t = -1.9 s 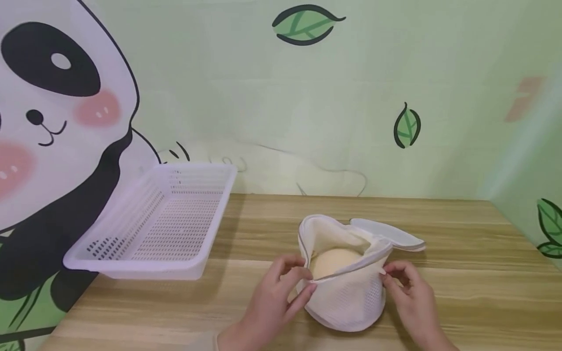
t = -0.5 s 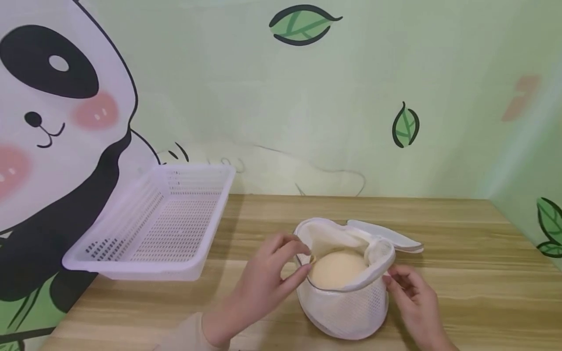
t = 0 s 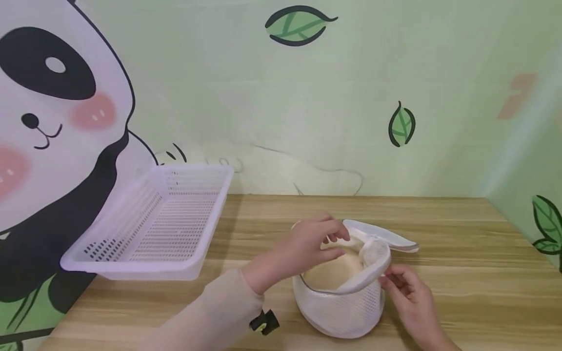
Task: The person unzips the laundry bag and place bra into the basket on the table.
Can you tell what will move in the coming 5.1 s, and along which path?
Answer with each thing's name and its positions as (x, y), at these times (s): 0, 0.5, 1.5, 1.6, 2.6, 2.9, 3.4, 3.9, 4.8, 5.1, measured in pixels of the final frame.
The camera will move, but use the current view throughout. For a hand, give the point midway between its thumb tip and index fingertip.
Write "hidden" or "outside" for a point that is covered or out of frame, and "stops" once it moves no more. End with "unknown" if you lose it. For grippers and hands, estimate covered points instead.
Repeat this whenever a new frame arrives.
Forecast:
left hand: (337, 241) (334, 258) (330, 265) (331, 264) (328, 269) (324, 269) (323, 266) (325, 272) (323, 265) (324, 262)

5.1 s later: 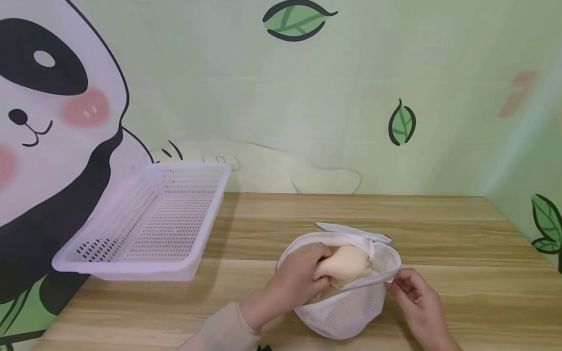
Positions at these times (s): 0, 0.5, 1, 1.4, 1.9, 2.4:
beige bra: (343, 264) (341, 261) (342, 258) (342, 251) (331, 231) (295, 189)
left hand: (322, 260) (322, 259) (321, 255) (313, 244) (291, 212) (251, 157)

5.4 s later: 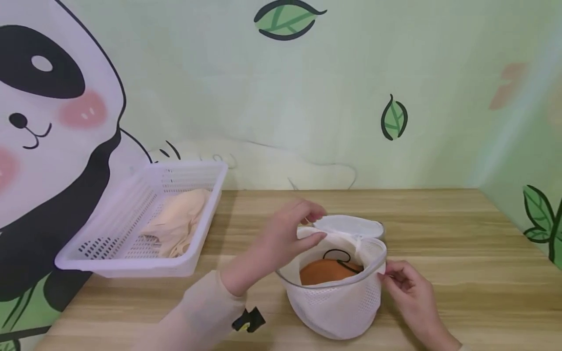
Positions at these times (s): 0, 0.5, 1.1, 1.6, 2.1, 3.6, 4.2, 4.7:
white mesh laundry bag: (334, 286) (335, 288) (336, 290) (338, 290) (337, 291) (344, 289) stops
orange bra with black straps: (328, 273) (328, 273) (328, 273) (331, 273) (329, 274) (336, 269) (336, 260) (334, 248)
left hand: (317, 221) (326, 251) (328, 265) (327, 267) (326, 270) (329, 269) (327, 261) (321, 251)

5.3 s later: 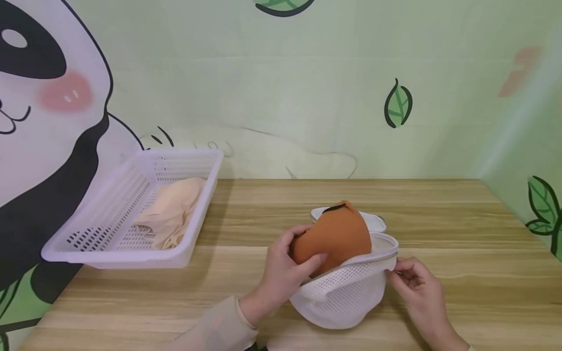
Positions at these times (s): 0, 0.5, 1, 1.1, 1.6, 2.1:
orange bra with black straps: (334, 239) (326, 227) (319, 218) (312, 211) (282, 190) (231, 163)
left hand: (314, 236) (305, 224) (297, 215) (290, 210) (261, 191) (214, 163)

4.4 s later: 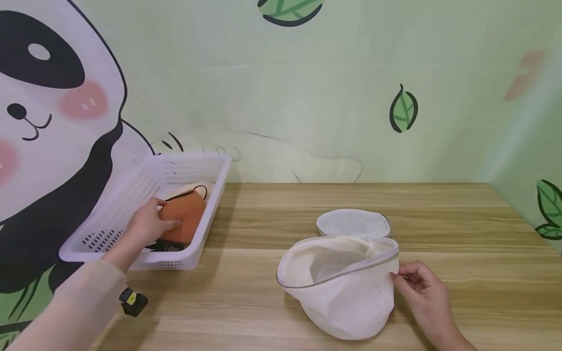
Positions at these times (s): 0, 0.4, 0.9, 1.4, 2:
left hand: (179, 210) (180, 213) (181, 215) (181, 209) (190, 197)

